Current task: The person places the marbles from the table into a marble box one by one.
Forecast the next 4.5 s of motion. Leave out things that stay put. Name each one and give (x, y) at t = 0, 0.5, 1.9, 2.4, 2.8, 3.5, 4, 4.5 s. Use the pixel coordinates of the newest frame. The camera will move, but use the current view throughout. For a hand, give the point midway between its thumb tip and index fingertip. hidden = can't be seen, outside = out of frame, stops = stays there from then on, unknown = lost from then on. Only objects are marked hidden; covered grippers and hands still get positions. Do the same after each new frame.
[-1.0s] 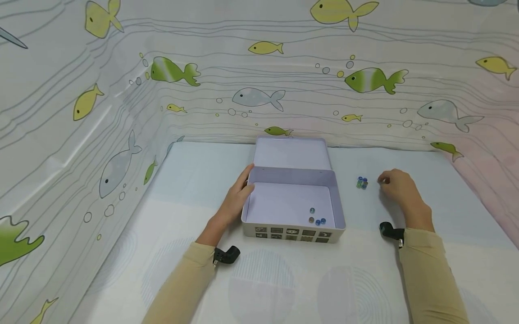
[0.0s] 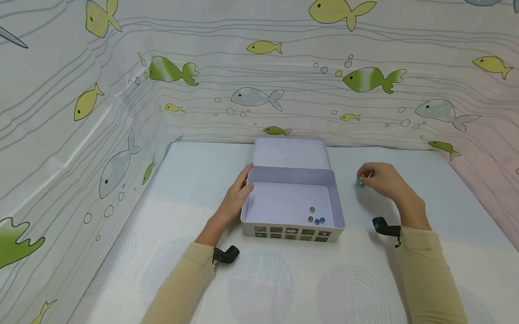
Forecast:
green glass marble: (362, 176) (346, 177) (300, 203) (301, 206) hidden hidden hidden hidden
right hand: (357, 179) (341, 179) (294, 209) (295, 212) (295, 206) (310, 187) (334, 175) (350, 177)

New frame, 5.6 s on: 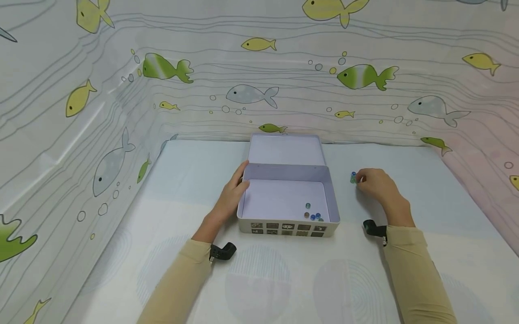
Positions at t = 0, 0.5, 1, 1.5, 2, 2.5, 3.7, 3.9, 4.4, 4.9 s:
blue glass marble: hidden (358, 177) (348, 170) (328, 172) (306, 188) (302, 195) (307, 210) stops
right hand: (356, 183) (354, 182) (343, 171) (323, 174) (300, 190) (294, 199) (298, 193) (306, 185) (336, 167) (351, 175)

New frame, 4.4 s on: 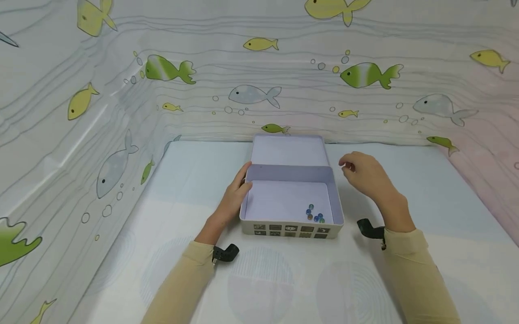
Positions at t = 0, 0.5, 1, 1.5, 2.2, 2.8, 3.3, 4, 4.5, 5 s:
light green glass marble: hidden hidden (357, 179) (357, 180) (350, 170) (337, 170) (320, 178) (304, 194) (303, 199) (303, 199)
right hand: (339, 168) (354, 176) (353, 182) (355, 183) (346, 173) (332, 171) (312, 181) (296, 198) (295, 204) (294, 203)

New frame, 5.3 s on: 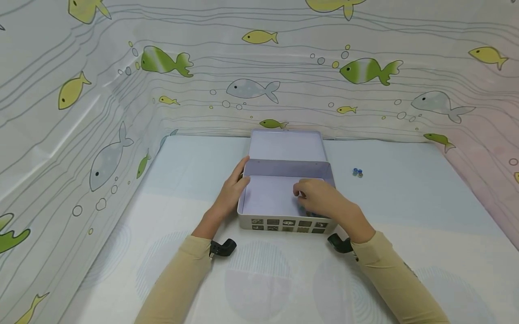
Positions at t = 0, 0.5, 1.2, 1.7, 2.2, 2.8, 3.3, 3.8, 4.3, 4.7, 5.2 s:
dark green glass marble: (360, 176) (360, 176) hidden hidden hidden (359, 174) (358, 174) (356, 175) (353, 171) (349, 166) (334, 166)
right hand: (293, 198) (300, 188) (321, 170) (343, 167) (352, 169) (354, 173) (355, 175) (352, 178) (349, 174) (345, 169) (329, 168)

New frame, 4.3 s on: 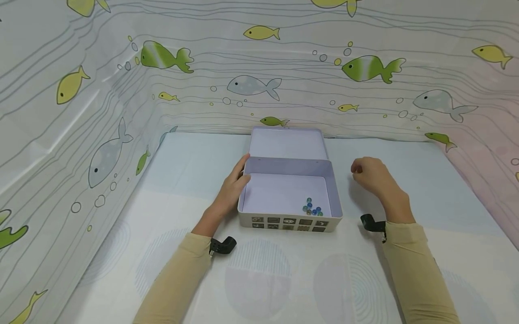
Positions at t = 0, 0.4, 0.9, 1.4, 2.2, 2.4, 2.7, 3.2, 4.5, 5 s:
dark green glass marble: (354, 170) (351, 165) (335, 165) (309, 180) (299, 197) hidden hidden hidden (304, 212) (304, 212)
right hand: (350, 173) (346, 168) (331, 167) (302, 184) (292, 202) (292, 200) (299, 188) (310, 177) (347, 166) (353, 169)

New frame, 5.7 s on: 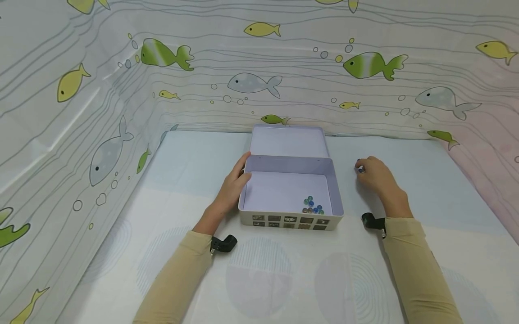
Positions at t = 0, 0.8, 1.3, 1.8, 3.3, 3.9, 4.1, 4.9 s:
blue glass marble: (360, 169) (363, 172) (362, 175) (360, 173) (319, 175) (308, 187) (306, 191) (277, 197)
right hand: (355, 170) (359, 175) (360, 178) (356, 176) (312, 177) (301, 192) (299, 196) (296, 195)

